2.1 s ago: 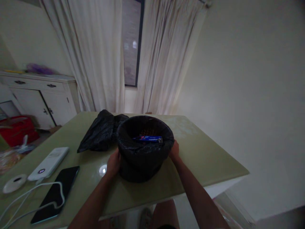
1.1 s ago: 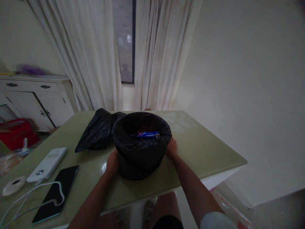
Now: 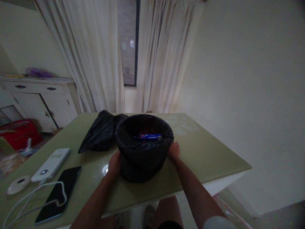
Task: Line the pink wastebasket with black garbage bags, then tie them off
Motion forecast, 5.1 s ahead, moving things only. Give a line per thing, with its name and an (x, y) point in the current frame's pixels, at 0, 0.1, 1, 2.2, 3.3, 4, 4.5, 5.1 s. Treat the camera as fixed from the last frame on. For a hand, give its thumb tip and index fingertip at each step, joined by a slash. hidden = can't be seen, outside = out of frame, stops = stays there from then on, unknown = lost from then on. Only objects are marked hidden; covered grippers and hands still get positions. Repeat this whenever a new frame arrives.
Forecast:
pink plastic wastebasket: (144, 152) (144, 152) (144, 152) (140, 163) (143, 189) stops
left hand: (122, 155)/(126, 152) (123, 155)/(126, 153) (123, 155)/(127, 153) (123, 166)/(111, 154) (138, 162)/(135, 170) (141, 162)/(137, 171) (147, 161)/(142, 170) (156, 160)/(154, 166)
right hand: (167, 146)/(167, 141) (167, 146)/(166, 141) (167, 145)/(167, 142) (161, 155)/(158, 152) (168, 131)/(166, 129) (162, 132)/(161, 131) (164, 129)/(165, 127) (156, 113)/(158, 109)

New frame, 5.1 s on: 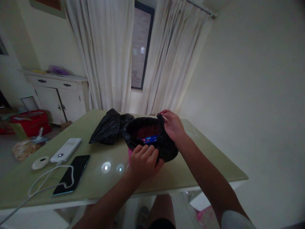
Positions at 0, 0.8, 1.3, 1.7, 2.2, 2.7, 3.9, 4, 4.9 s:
black garbage bag with trash: (151, 139) (159, 135) (158, 135) (158, 142) (151, 135) (156, 133) (154, 140) stops
left hand: (157, 154)/(155, 160) (139, 143)/(142, 138) (128, 118)/(128, 111) (147, 131)/(154, 123) (133, 109)/(136, 116) (148, 114)/(147, 116) (152, 127)/(161, 119) (156, 119)/(160, 116) (152, 117)/(149, 124)
right hand: (161, 114)/(163, 112) (209, 120)/(220, 117) (209, 126)/(215, 126) (143, 142)/(140, 125) (154, 134)/(155, 130) (180, 131)/(178, 118) (148, 119)/(150, 120) (147, 118)/(148, 121) (148, 121)/(149, 127)

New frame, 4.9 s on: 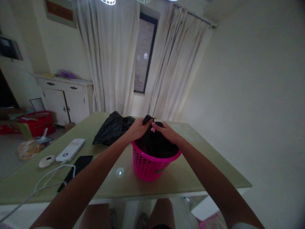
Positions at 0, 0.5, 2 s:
black garbage bag with trash: (155, 141) (156, 140) (194, 149)
empty black garbage bag: (112, 129) (112, 129) (123, 108)
left hand: (154, 119)/(152, 126) (131, 129)/(131, 134) (122, 85)/(119, 82)
right hand: (151, 124)/(152, 130) (175, 125)/(177, 131) (196, 149)/(202, 147)

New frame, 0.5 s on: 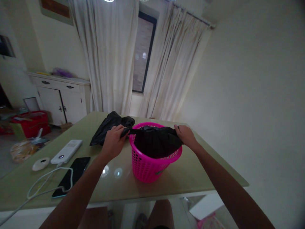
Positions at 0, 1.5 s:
black garbage bag with trash: (155, 141) (193, 149)
empty black garbage bag: (109, 127) (122, 108)
left hand: (130, 129)/(130, 135) (120, 84)/(117, 81)
right hand: (174, 125)/(176, 131) (195, 149)/(200, 147)

